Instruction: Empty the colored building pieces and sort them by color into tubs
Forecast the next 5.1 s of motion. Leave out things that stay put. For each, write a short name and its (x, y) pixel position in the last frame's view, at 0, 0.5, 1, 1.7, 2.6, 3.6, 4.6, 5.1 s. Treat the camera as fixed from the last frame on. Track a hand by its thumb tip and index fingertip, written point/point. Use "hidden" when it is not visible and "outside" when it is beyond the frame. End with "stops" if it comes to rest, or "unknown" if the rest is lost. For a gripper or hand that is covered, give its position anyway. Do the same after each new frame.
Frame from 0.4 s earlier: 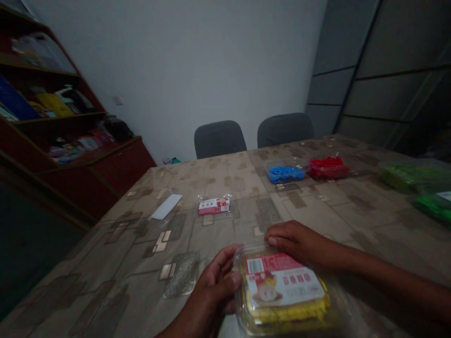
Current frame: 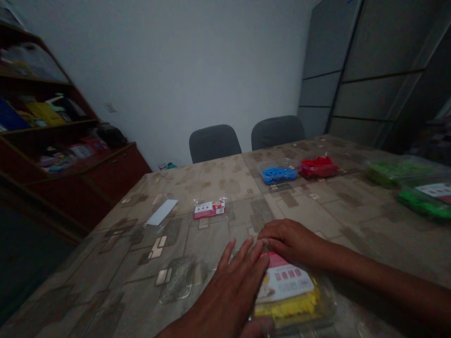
lidded clear tub of yellow pieces: (283, 289) (276, 272) (273, 251) (269, 235) (272, 248) (275, 247) (336, 197) (348, 188)
left hand: (261, 308)/(272, 260) (258, 298)/(273, 254) (262, 279)/(273, 240) (257, 234)/(269, 218) (253, 278)/(271, 243) (241, 242)/(238, 233) (314, 193)/(308, 188) (328, 177)/(324, 178)
right hand: (261, 242)/(265, 254) (287, 274)/(266, 242) (291, 266)/(274, 247) (278, 228)/(270, 226) (290, 264)/(279, 251) (298, 217)/(284, 224) unknown

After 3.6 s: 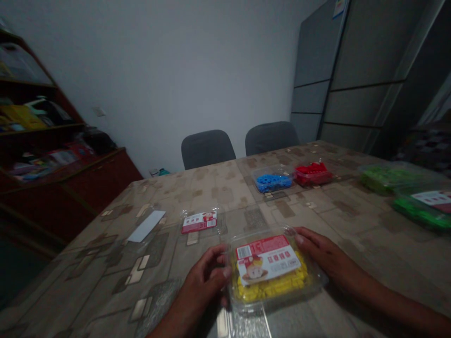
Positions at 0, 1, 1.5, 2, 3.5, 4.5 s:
lidded clear tub of yellow pieces: (271, 269) (335, 207) (345, 195) hidden (346, 192) (346, 193)
left hand: (233, 263)/(230, 250) (310, 203)/(303, 198) (324, 185)/(320, 186) (323, 191)/(320, 191) (252, 267)/(253, 259) (212, 275)/(217, 272)

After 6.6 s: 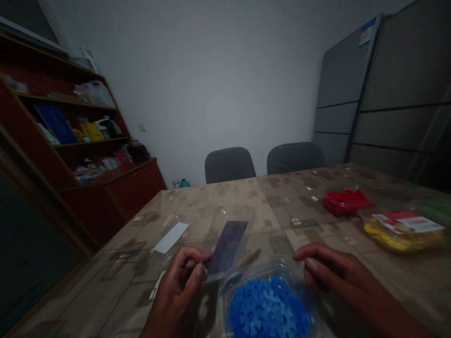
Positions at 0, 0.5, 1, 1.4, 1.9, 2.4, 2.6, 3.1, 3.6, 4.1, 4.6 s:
clear tub of blue pieces: (268, 306) (275, 311) (270, 315) (271, 317) (268, 314) (276, 335) (279, 336) (278, 337) outside (280, 333) (284, 334)
clear lid with red and white label: (228, 246) (248, 277) (266, 305) (266, 305) (266, 303) (275, 330) (275, 333) (272, 333) (274, 334) (273, 325) (278, 330)
right hand: (303, 256)/(293, 263) (295, 263)/(288, 256) (291, 265)/(285, 263) (288, 262)/(280, 268) (283, 254)/(287, 272) (288, 268)/(290, 285) (289, 271)/(295, 289) (301, 271)/(297, 295) (291, 272)/(294, 291) (303, 267)/(301, 296) (289, 265)/(302, 287)

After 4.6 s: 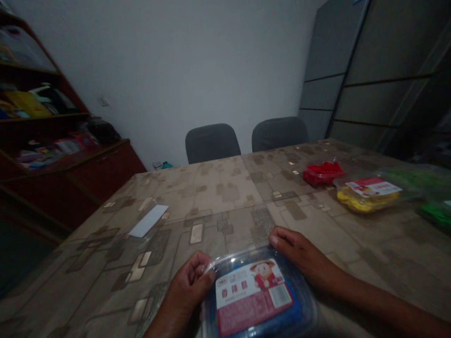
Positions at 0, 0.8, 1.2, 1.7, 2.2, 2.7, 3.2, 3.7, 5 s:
clear tub of blue pieces: (256, 300) (254, 306) (255, 316) (255, 316) (254, 303) (248, 301) (249, 304) (255, 302) (254, 309)
clear lid with red and white label: (252, 295) (252, 289) (253, 286) (262, 233) (260, 289) (254, 286) (255, 291) (257, 294) (258, 291)
left hand: (219, 266)/(209, 275) (214, 258)/(210, 267) (208, 259)/(202, 266) (255, 315)/(232, 297) (209, 271)/(208, 268) (210, 286)/(212, 283) (211, 289)/(211, 280) (212, 290)/(207, 287) (211, 286)/(210, 283)
right hand: (267, 235)/(278, 252) (278, 261)/(278, 256) (283, 240)/(274, 227) (284, 238)/(268, 227) (260, 241)/(257, 251) (251, 238)/(263, 251) (262, 235)/(270, 252) (278, 232)/(274, 254) (267, 239)/(266, 251)

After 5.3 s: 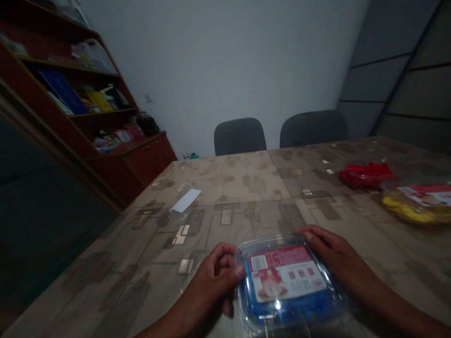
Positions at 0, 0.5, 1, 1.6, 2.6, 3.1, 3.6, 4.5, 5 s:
clear tub of blue pieces: (289, 285) (288, 289) (289, 287) (290, 285) (292, 285) (304, 266) (304, 266) (306, 271) (306, 273)
clear lid with red and white label: (285, 273) (284, 276) (285, 277) (286, 277) (289, 279) (297, 255) (300, 256) (302, 262) (303, 265)
left hand: (245, 263)/(244, 262) (249, 276)/(245, 261) (248, 280)/(242, 258) (249, 270)/(242, 255) unknown
right hand: (298, 232)/(293, 241) (303, 232)/(295, 241) (313, 227)/(298, 242) (308, 239)/(293, 237) (305, 232)/(298, 244) (314, 218)/(308, 226) (315, 219)/(308, 224) (315, 220)/(306, 228) (313, 222)/(308, 225)

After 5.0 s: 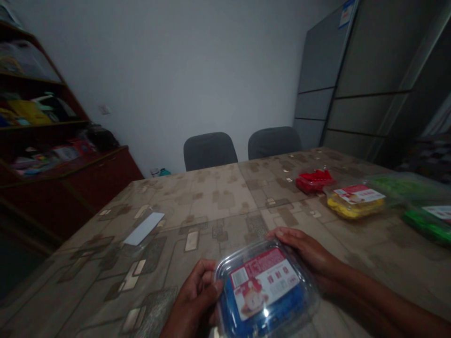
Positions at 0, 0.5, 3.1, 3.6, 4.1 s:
right hand: (272, 234)/(270, 238) (275, 234)/(280, 247) stops

